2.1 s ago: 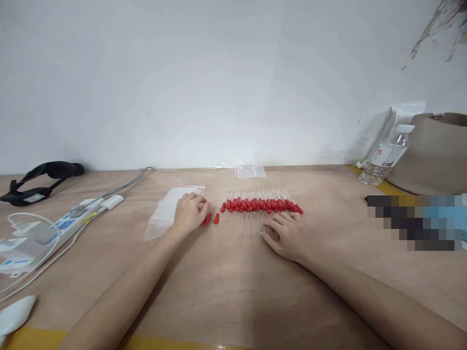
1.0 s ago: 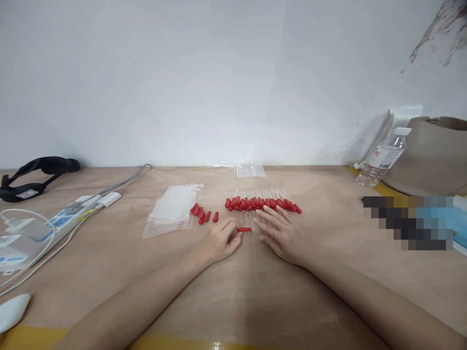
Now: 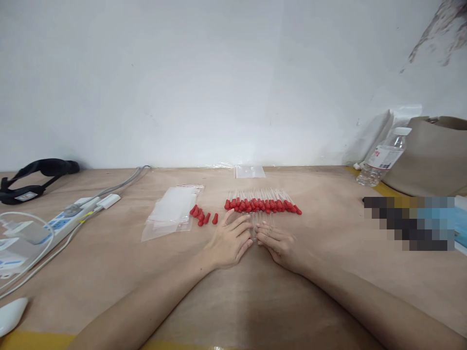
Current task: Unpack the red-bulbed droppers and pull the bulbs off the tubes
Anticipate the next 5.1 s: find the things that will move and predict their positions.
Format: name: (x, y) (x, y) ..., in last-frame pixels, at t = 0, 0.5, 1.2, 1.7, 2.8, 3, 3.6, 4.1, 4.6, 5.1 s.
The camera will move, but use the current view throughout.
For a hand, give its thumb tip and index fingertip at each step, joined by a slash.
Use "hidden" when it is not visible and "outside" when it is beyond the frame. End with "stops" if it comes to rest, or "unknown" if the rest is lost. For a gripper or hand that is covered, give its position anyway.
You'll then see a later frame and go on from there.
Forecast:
clear glass dropper tube: (255, 240) (255, 245) (266, 218) (269, 220) hidden hidden hidden hidden hidden hidden
red rubber dropper bulb: (227, 204) (227, 204) (227, 204) (227, 204) (227, 204) (226, 205) (222, 209) (246, 236) (246, 237) (227, 220)
clear glass dropper tube: hidden hidden hidden hidden (229, 195) (228, 195) (230, 197) (257, 236) (251, 237) (250, 243)
left hand: (251, 240)/(250, 242) (247, 243)/(247, 247) (199, 205)/(203, 199) (213, 220)/(211, 211) (215, 217)/(216, 206) (228, 210)/(224, 204) (219, 214)/(219, 212) (239, 238)/(241, 236) (246, 239)/(249, 235) (244, 242)/(244, 245)
right hand: (264, 242)/(251, 239) (266, 244)/(252, 242) (276, 224)/(270, 222) (273, 224)/(269, 223) (265, 236)/(264, 224) (266, 234)/(265, 224) (270, 228)/(269, 209) (263, 237)/(257, 232) (254, 239)/(248, 234) (258, 244)/(248, 242)

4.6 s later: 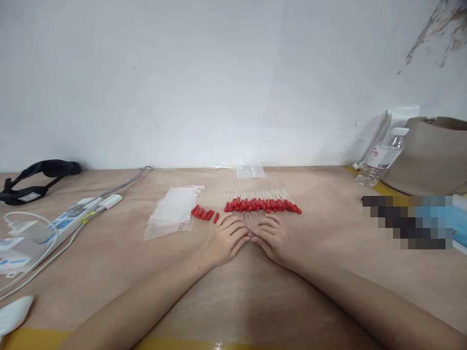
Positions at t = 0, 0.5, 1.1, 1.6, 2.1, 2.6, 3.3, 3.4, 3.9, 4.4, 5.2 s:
red rubber dropper bulb: (247, 235) (228, 219) (208, 201) (191, 203) hidden hidden hidden hidden hidden hidden hidden
clear glass dropper tube: (252, 235) (251, 242) (258, 225) (252, 217) hidden hidden hidden hidden hidden hidden hidden
red rubber dropper bulb: (227, 207) (227, 207) (227, 207) (227, 207) (227, 207) (225, 204) (242, 231) (242, 230) hidden hidden (223, 218)
clear glass dropper tube: hidden (228, 196) (228, 196) (228, 196) (228, 196) (229, 195) (254, 231) (254, 232) (252, 237) (251, 241) (265, 219)
left hand: (247, 238)/(250, 234) (245, 241)/(245, 243) (209, 203)/(211, 209) (196, 204)/(195, 201) (208, 203)/(208, 203) (224, 204)/(221, 207) (236, 235)/(237, 232) (239, 236)/(242, 227) (247, 238)/(249, 240) (244, 241)/(245, 247) (220, 219)/(224, 225)
right hand: (254, 238)/(249, 233) (259, 243)/(249, 240) (269, 227)/(261, 221) (257, 221)/(256, 223) (242, 232)/(247, 228) (241, 231)/(246, 224) (258, 233)/(253, 229) (258, 233)/(254, 232) (258, 240)/(251, 241) (262, 245)/(252, 243) (274, 224)/(267, 218)

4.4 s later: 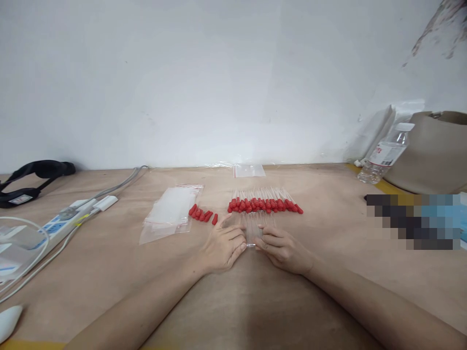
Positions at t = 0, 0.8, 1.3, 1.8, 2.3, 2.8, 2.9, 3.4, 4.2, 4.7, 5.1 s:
red rubber dropper bulb: hidden (222, 221) (206, 205) hidden hidden hidden hidden hidden hidden hidden hidden
clear glass dropper tube: (252, 245) (265, 221) (262, 220) hidden hidden hidden hidden hidden hidden hidden hidden
red rubber dropper bulb: hidden (230, 209) (230, 209) (230, 209) (230, 204) (231, 199) (229, 207) (238, 232) (202, 209) (185, 198) (191, 201)
clear glass dropper tube: hidden hidden hidden hidden hidden (235, 192) (238, 197) (251, 233) (251, 240) (263, 219) (253, 223)
left hand: (244, 244)/(245, 250) (219, 221)/(223, 227) (207, 208)/(207, 201) (218, 219)/(214, 213) (238, 207)/(231, 204) (228, 200)/(226, 204) (227, 210)/(225, 212) (232, 234)/(234, 232) (238, 239)/(238, 243) (187, 198)/(185, 192) (194, 198)/(192, 200)
right hand: (263, 248)/(252, 246) (275, 225)/(267, 219) (267, 221)/(265, 224) (254, 235)/(259, 228) (260, 231)/(262, 223) (266, 224)/(264, 216) (267, 224)/(266, 210) (256, 234)/(252, 230) (262, 237)/(259, 237) (268, 221)/(263, 220) (256, 225)/(257, 230)

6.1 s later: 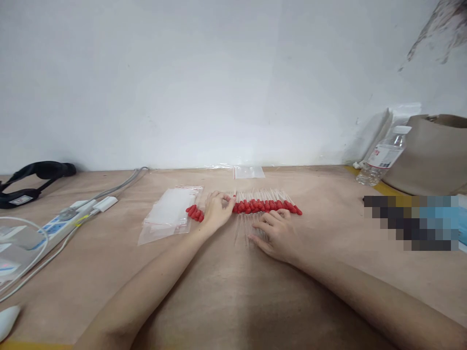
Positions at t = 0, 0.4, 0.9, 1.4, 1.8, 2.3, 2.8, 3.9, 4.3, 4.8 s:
red rubber dropper bulb: (234, 197) (237, 228) (242, 235) (243, 242) (232, 231) (219, 218) (210, 212) hidden hidden hidden
clear glass dropper tube: (238, 192) (250, 225) (249, 237) (249, 243) (250, 246) (262, 217) (261, 221) hidden hidden hidden
red rubber dropper bulb: hidden hidden (229, 209) (229, 209) (229, 209) (229, 209) (229, 209) (230, 203) (232, 219) (242, 233)
clear glass dropper tube: hidden hidden hidden hidden hidden hidden hidden hidden (249, 213) (249, 233)
left hand: (233, 198)/(230, 203) (231, 231)/(231, 231) (244, 239)/(247, 232) (246, 245)/(243, 246) (243, 246)/(241, 250) (219, 220)/(223, 225) (209, 212)/(211, 212) (229, 202)/(224, 207) (227, 223)/(227, 223) (243, 240)/(246, 230)
right hand: (251, 235)/(254, 229) (260, 234)/(256, 213) (255, 236)/(251, 236) (257, 242)/(253, 243) (262, 247)/(251, 246) (275, 225)/(264, 217) (266, 224)/(263, 226) (261, 229)/(260, 227) (261, 226)/(264, 205) (255, 235)/(251, 233)

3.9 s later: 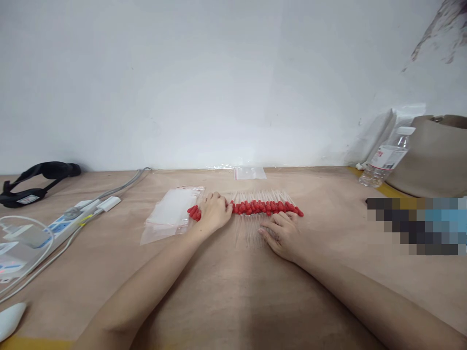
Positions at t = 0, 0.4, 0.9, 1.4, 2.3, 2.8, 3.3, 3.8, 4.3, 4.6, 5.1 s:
red rubber dropper bulb: (231, 204) (233, 220) (243, 234) (231, 224) (212, 210) (218, 225) (218, 224) hidden hidden hidden hidden
clear glass dropper tube: hidden (250, 214) (250, 234) (250, 244) (252, 222) (242, 222) hidden hidden hidden hidden hidden
red rubber dropper bulb: hidden hidden hidden hidden hidden hidden hidden (232, 208) (228, 214) (243, 233) (246, 237)
clear glass dropper tube: hidden hidden hidden hidden hidden hidden hidden hidden (238, 204) (256, 231) (251, 238)
left hand: (230, 203)/(226, 208) (228, 224)/(228, 224) (245, 241)/(247, 231) (244, 242)/(242, 246) (213, 211)/(217, 201) (224, 222)/(222, 222) (225, 227)/(226, 219) (237, 213)/(234, 210) (224, 220)/(225, 219) (234, 237)/(238, 236) (248, 241)/(250, 235)
right hand: (262, 230)/(262, 228) (263, 227)/(265, 206) (257, 236)/(252, 234) (255, 243)/(256, 244) (263, 228)/(255, 223) (244, 230)/(243, 229) (234, 242)/(241, 230) (265, 233)/(265, 229) (270, 228)/(266, 214) (262, 236)/(255, 227) (256, 238)/(257, 240)

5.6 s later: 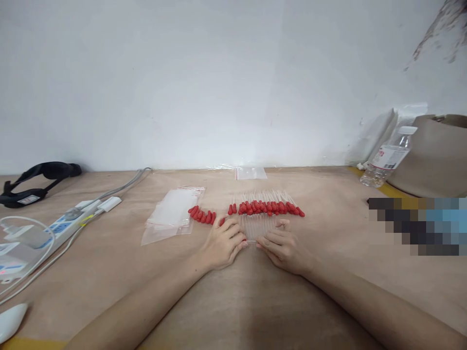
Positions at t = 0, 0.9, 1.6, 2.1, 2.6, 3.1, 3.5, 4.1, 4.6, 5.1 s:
red rubber dropper bulb: (244, 241) (192, 207) hidden hidden hidden hidden hidden hidden hidden hidden
clear glass dropper tube: (252, 242) (244, 221) hidden hidden hidden hidden hidden hidden hidden hidden
red rubber dropper bulb: (231, 209) (231, 209) (231, 209) (230, 209) (232, 226) (241, 236) (233, 230) (220, 220) (202, 207) hidden
clear glass dropper tube: hidden (233, 198) (233, 198) (239, 212) (247, 228) (247, 238) (249, 242) (262, 229) (240, 220) hidden
left hand: (246, 243)/(246, 243) (200, 209)/(196, 209) (221, 205)/(217, 207) (229, 205)/(224, 212) (229, 226)/(231, 222) (242, 239)/(242, 235) (243, 242)/(241, 242) (218, 222)/(221, 225) (206, 209)/(204, 206) (211, 200)/(208, 200)
right hand: (262, 244)/(257, 245) (251, 226)/(245, 225) (226, 242)/(235, 236) (253, 235)/(255, 233) (258, 234)/(256, 216) (252, 237)/(252, 240) (255, 241)/(257, 245) (272, 233)/(263, 228) (245, 227)/(241, 226) (224, 249)/(233, 235)

